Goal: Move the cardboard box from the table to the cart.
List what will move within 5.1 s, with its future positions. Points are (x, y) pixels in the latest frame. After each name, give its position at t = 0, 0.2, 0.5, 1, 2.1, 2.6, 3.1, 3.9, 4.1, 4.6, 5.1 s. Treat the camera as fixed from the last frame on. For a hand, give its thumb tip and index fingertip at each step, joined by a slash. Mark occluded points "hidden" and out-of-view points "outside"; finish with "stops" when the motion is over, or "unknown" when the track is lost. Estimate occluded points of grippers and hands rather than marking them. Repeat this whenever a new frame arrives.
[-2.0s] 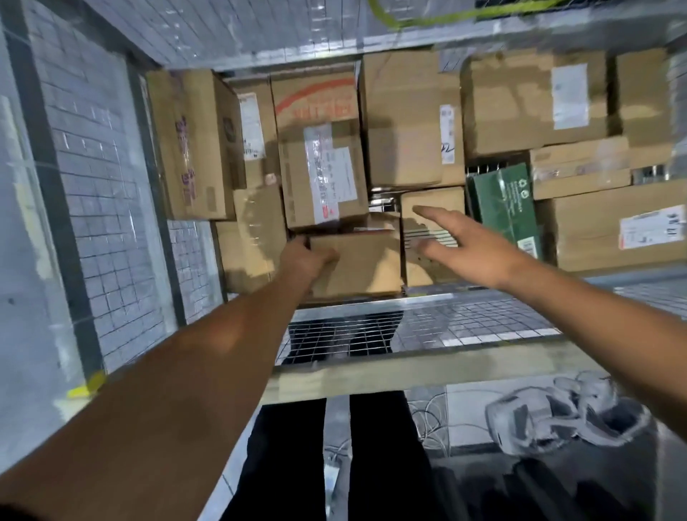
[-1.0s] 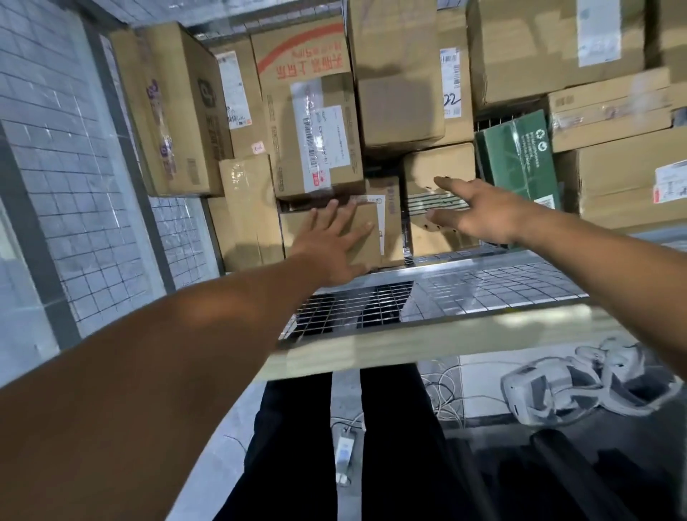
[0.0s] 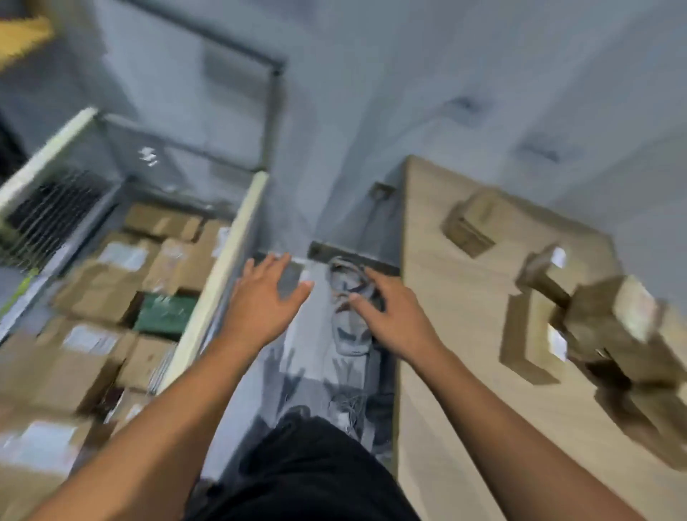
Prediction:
CECEBEAR cardboard box: (477, 222) (477, 222) (477, 222) (477, 222) (399, 199) (207, 223) (85, 273) (69, 315) stops
left hand: (313, 279)/(287, 253) (431, 267)/(399, 240) (509, 246)/(479, 223) (502, 219)/(488, 207) (399, 200)/(389, 178) (213, 230)/(181, 226) (88, 286)/(47, 297) (80, 328)/(50, 340) (80, 306)/(52, 317) (194, 206)/(169, 203) (462, 256)/(442, 227)
right hand: (349, 292)/(365, 267) (468, 285)/(482, 268) (545, 288)/(557, 279) (532, 243)/(535, 250) (419, 199)/(423, 191) (224, 224)/(223, 204) (91, 264)/(86, 250) (80, 302)/(96, 300) (100, 274)/(93, 257) (212, 184)/(226, 168) (504, 264)/(527, 261)

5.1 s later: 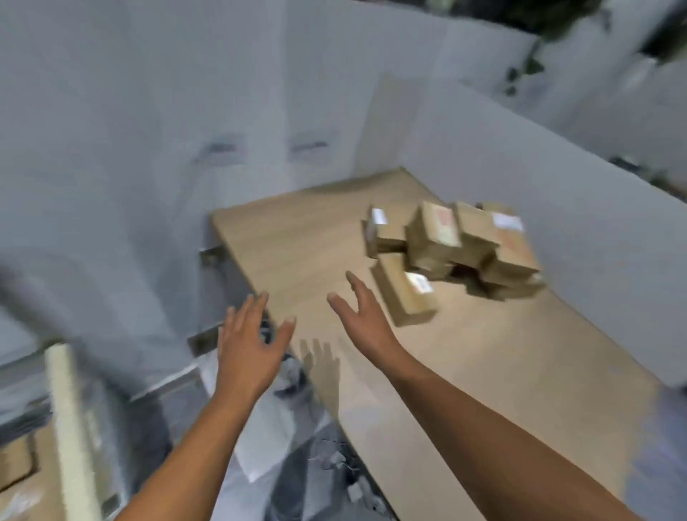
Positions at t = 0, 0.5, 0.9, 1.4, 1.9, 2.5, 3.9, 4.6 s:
cardboard box with white and red tape: (434, 233) (434, 233) (434, 233) (441, 227) (482, 256) outside outside outside
left hand: (292, 314)/(263, 292) (487, 365)/(454, 320) (466, 268)/(436, 249) (447, 231)/(434, 232) (489, 258)/(472, 249) outside/(683, 217) outside outside
right hand: (328, 292)/(346, 269) (561, 381)/(566, 357) (507, 279)/(515, 269) (459, 229)/(452, 241) (502, 266)/(500, 267) outside outside outside

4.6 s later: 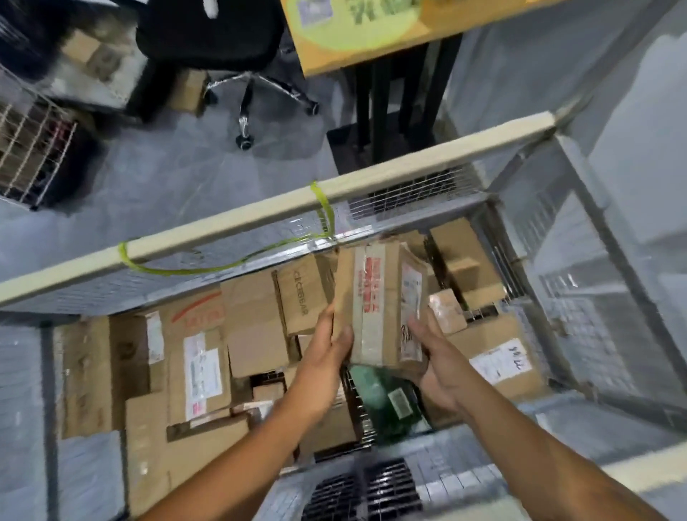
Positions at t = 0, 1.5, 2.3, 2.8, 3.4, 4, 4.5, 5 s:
cardboard box with white and red tape: (380, 305) (356, 273) stops
left hand: (363, 321)/(350, 297) outside/(403, 417) unknown
right hand: (397, 321)/(400, 302) outside unknown

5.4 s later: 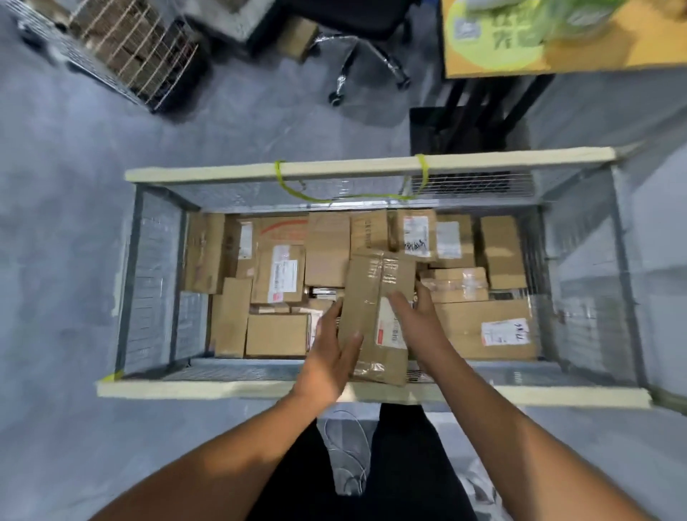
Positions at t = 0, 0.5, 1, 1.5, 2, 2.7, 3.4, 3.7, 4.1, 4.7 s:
flat cardboard box with red-marked label: (379, 316) (347, 325) (324, 320) (326, 310) stops
left hand: (360, 330)/(349, 298) (319, 318)/(311, 299) (305, 322)/(303, 306) (305, 307)/(305, 283) (428, 427)/(440, 373) outside outside outside outside outside/(627, 492)
right hand: (388, 289)/(397, 281) (352, 306)/(366, 290) (328, 305)/(347, 293) (332, 297)/(354, 294) (465, 456)/(499, 436) outside outside outside outside outside

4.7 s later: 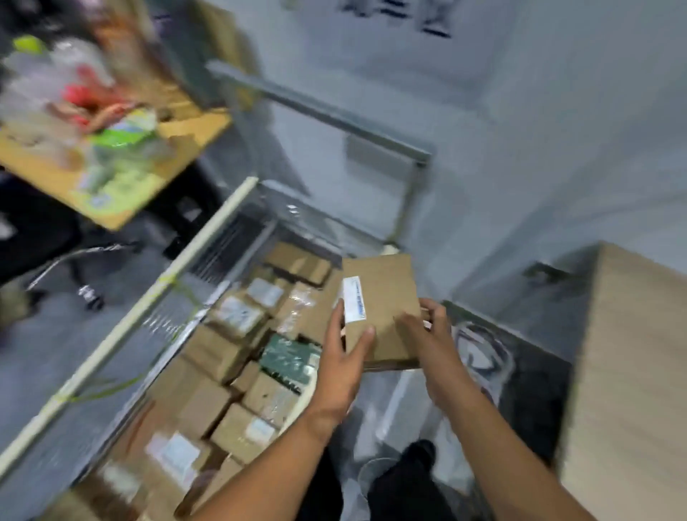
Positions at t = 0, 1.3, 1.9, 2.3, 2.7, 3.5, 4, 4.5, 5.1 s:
cardboard box with narrow white sticker: (381, 308) (258, 290) stops
left hand: (372, 327)/(352, 298) (257, 298)/(239, 294) (254, 289)/(232, 282) (280, 316)/(261, 287) (534, 451)/(512, 370) outside outside outside outside
right hand: (399, 313)/(408, 300) (262, 287)/(262, 277) (274, 271)/(287, 260) (333, 311)/(355, 286) (635, 495)/(677, 473) unknown

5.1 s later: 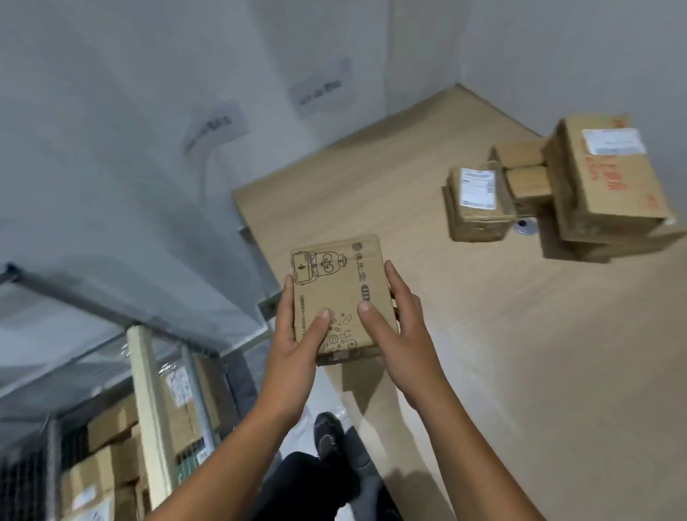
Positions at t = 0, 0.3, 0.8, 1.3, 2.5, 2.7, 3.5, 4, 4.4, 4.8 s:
cardboard box with cartoon print: (341, 299) (221, 342) outside (27, 436) (33, 446) (33, 446) hidden hidden hidden hidden
left hand: (333, 311)/(293, 272) (188, 362)/(152, 335) outside (11, 444)/outside (21, 460)/(1, 477) outside (313, 394)/(296, 335) (580, 370)/(536, 298) (608, 228)/(566, 214) (608, 193)/(563, 185)
right hand: (363, 302)/(391, 257) (210, 343)/(226, 290) outside (7, 429)/outside (11, 430)/(20, 407) outside/(7, 378) (392, 365)/(427, 316) outside (686, 252)/outside (651, 185)/(674, 189)

